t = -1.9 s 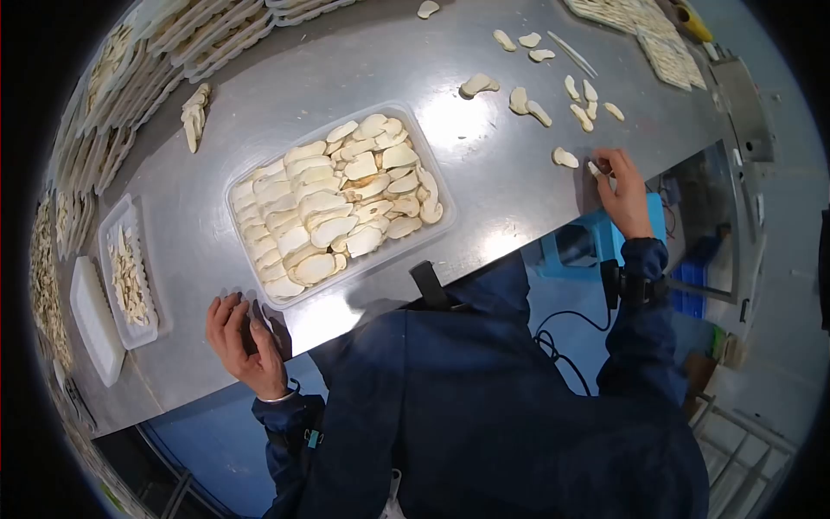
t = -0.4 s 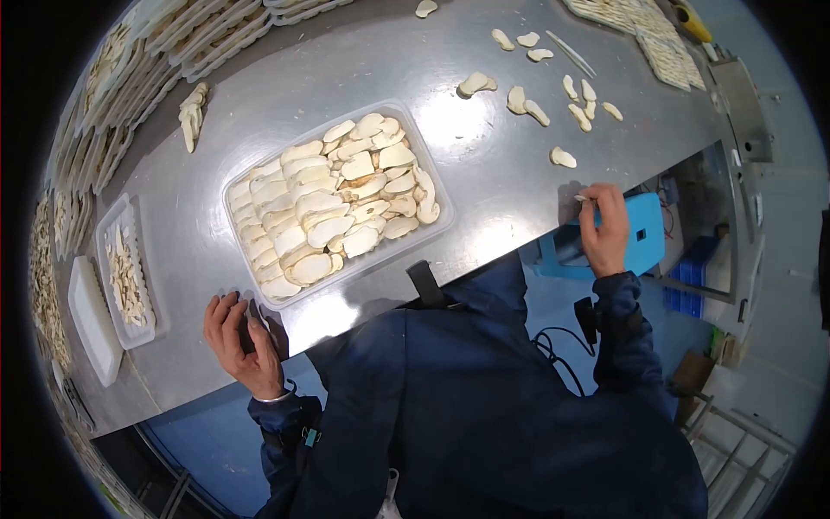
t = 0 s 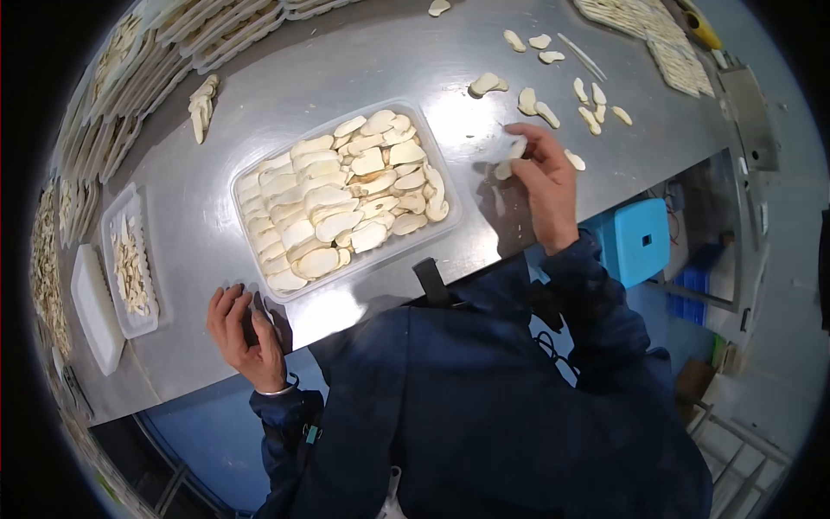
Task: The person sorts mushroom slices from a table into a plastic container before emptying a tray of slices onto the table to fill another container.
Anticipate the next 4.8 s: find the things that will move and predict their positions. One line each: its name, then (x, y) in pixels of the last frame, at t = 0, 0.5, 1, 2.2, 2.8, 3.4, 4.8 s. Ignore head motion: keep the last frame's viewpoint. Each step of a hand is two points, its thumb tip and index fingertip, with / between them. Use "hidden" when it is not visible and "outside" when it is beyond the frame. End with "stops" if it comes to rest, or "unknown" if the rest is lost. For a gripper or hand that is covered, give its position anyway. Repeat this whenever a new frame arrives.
long curved mushroom slice: (510, 160) (479, 174) (477, 175) (344, 234) stops
cream mushroom slice: (598, 93) (598, 93) (598, 93) (598, 93) (598, 93) (611, 92) (582, 121)
right hand: (509, 161)/(507, 145) (507, 183)/(511, 165) (485, 186)/(492, 172) (392, 209)/(388, 185) (610, 119)/(613, 111) (610, 93)/(614, 92) (591, 130)/(600, 125)

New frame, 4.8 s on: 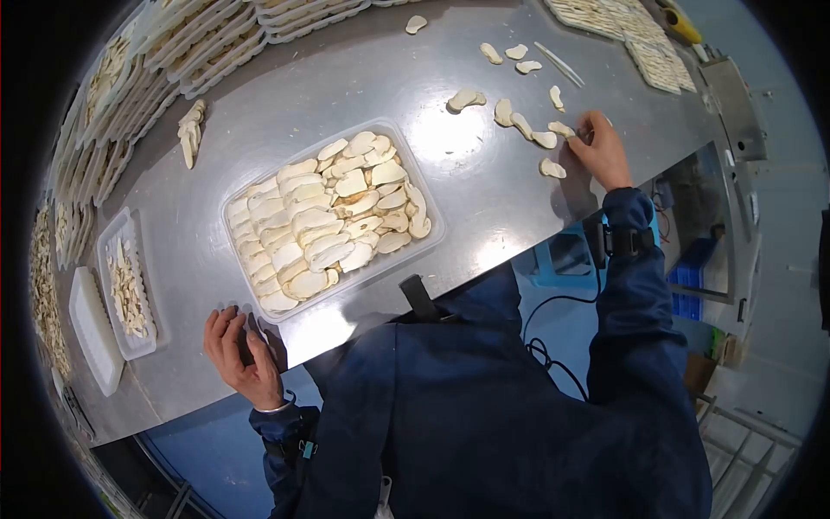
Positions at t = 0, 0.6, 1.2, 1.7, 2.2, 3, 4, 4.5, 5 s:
cream mushroom slice: (562, 128) (571, 131) (484, 158) (485, 162) (489, 162) (359, 260) (339, 270) stops
short wide mushroom slice: (552, 169) (552, 169) (552, 169) (552, 169) (552, 169) (552, 169) (552, 169) (553, 170) (527, 185)
right hand: (571, 137)/(580, 131) (574, 137)/(577, 128) (531, 168)/(529, 149) (491, 167)/(498, 160) (508, 146)/(505, 139) (369, 271)/(360, 251) (573, 169)/(576, 156) (555, 173)/(565, 166) (545, 195)/(551, 178)

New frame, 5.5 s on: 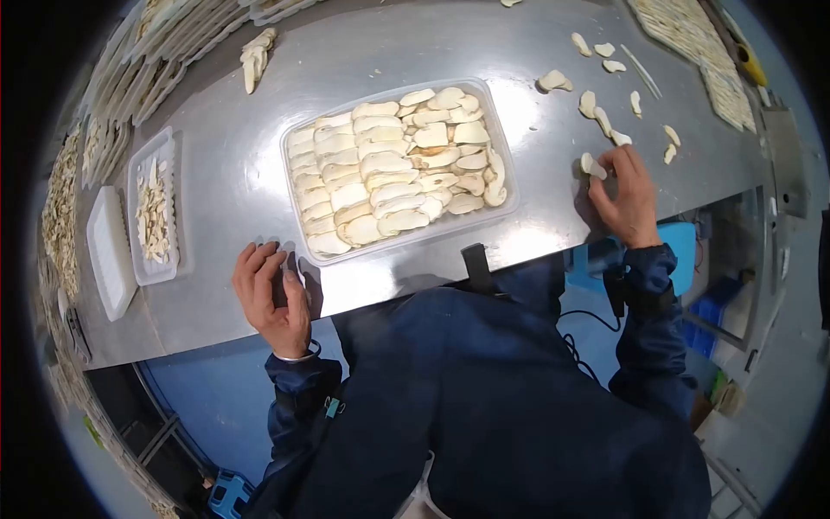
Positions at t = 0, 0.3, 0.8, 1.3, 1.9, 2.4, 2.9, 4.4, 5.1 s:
short wide mushroom slice: (593, 166) (449, 108) (408, 102) stops
small rounded mushroom slice: (511, 3) (511, 3) (511, 3) (511, 3) (511, 5) (424, 95) (409, 112) stops
broad mushroom slice: (551, 80) (551, 80) (551, 80) (551, 80) (551, 80) (551, 80) (551, 80) (410, 123) (411, 122)
right hand: (595, 175)/(602, 162) (473, 121)/(476, 100) (424, 106)/(423, 86) (469, 60)/(465, 36) (521, 6)/outside (439, 102)/(446, 80) (421, 124)/(425, 102) (427, 130)/(427, 112) (565, 90)/(565, 81)

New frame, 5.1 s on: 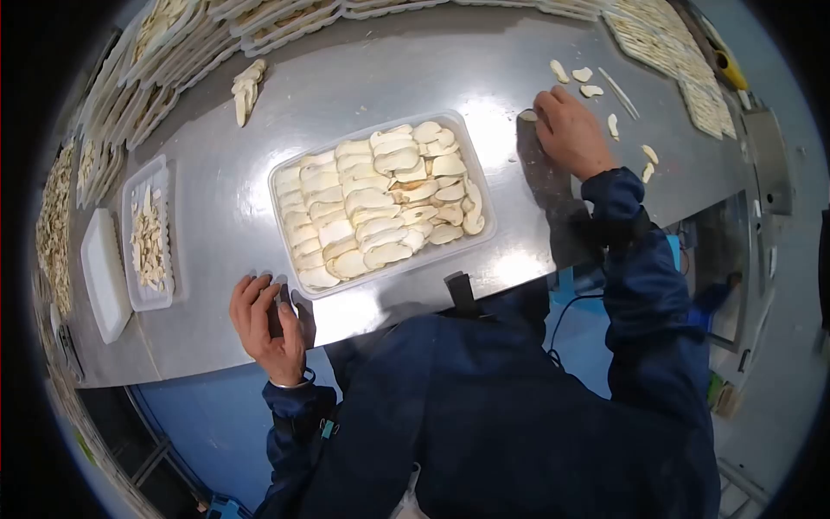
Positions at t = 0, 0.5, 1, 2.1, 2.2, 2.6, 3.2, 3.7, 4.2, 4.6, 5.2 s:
narrow mushroom slice: (529, 115) (533, 127) (531, 131) (522, 155) (521, 155) (419, 169) (401, 172) stops
elongated mushroom slice: (579, 146) (579, 146) (579, 146) (579, 146) (579, 146) (579, 146) (579, 146) (579, 146) (584, 140) (552, 163) (542, 170)
right hand: (543, 119)/(543, 111) (543, 132)/(546, 125) (540, 136)/(546, 129) (538, 163)/(537, 150) (534, 163)/(537, 151) (443, 178)/(443, 160) (417, 177)/(415, 164) (605, 148)/(610, 142) (589, 145)/(595, 143) (564, 159)/(562, 143) (554, 177)/(557, 164)

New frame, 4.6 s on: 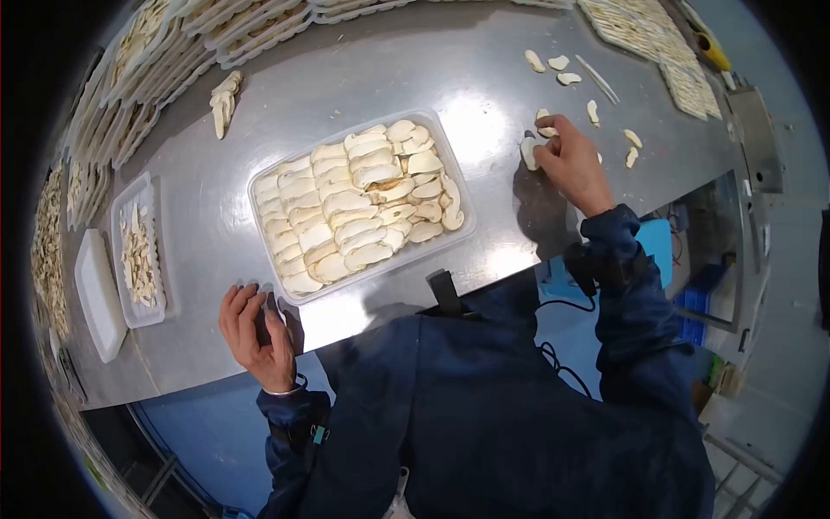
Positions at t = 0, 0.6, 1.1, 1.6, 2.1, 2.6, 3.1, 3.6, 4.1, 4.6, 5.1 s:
elongated mushroom slice: (529, 153) (519, 161) (381, 188) stops
tapered mushroom slice: (582, 154) (582, 154) (582, 154) (582, 154) (582, 154) (522, 151) (382, 198) stops
wide oval mushroom slice: (545, 123) (545, 123) (545, 123) (545, 123) (545, 123) (545, 123) (545, 123) (545, 123) (563, 125) (545, 139) (542, 137)
right hand: (542, 148)/(540, 132) (532, 167)/(536, 153) (400, 197)/(404, 176) (395, 196)/(398, 173) (606, 168)/(609, 154) (532, 170)/(540, 149) (404, 209)/(398, 188) (544, 118)/(533, 101) (565, 127)/(562, 119) (558, 143)/(557, 126) (543, 144)/(549, 130)

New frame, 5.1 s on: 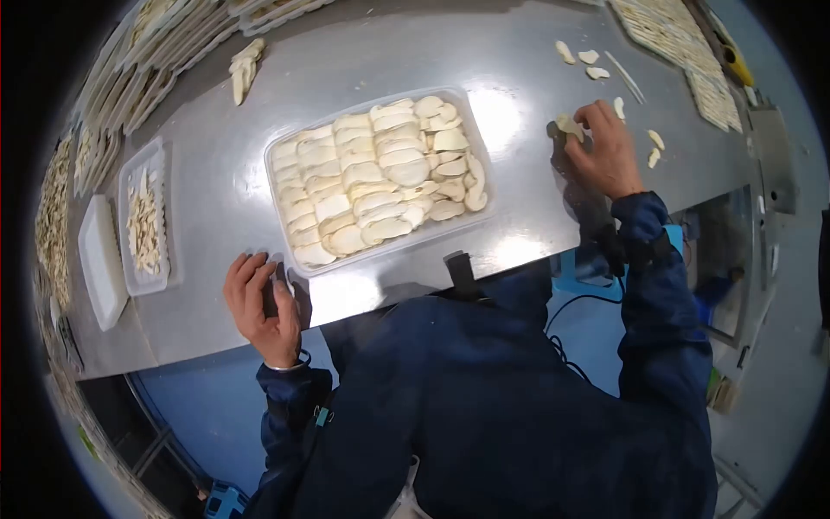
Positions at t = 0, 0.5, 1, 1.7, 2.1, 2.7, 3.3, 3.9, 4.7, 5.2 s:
wide oval mushroom slice: (569, 127) (415, 183) stops
curved mushroom slice: (597, 73) (597, 73) (597, 73) (597, 78) (593, 77) (539, 93) (463, 120) (439, 111) (433, 117) (433, 117)
slim mushroom slice: (565, 52) (565, 52) (565, 52) (565, 52) (565, 52) (565, 52) (565, 52) (565, 52) (559, 49) (555, 69)
right hand: (570, 134)/(577, 121) (429, 197)/(432, 173) (517, 128)/(519, 100) (603, 85)/(607, 81) (597, 87)/(605, 85) (556, 110)/(560, 95) (482, 136)/(491, 120) (442, 131)/(462, 118) (556, 52)/(572, 52) (551, 71)/(565, 68)

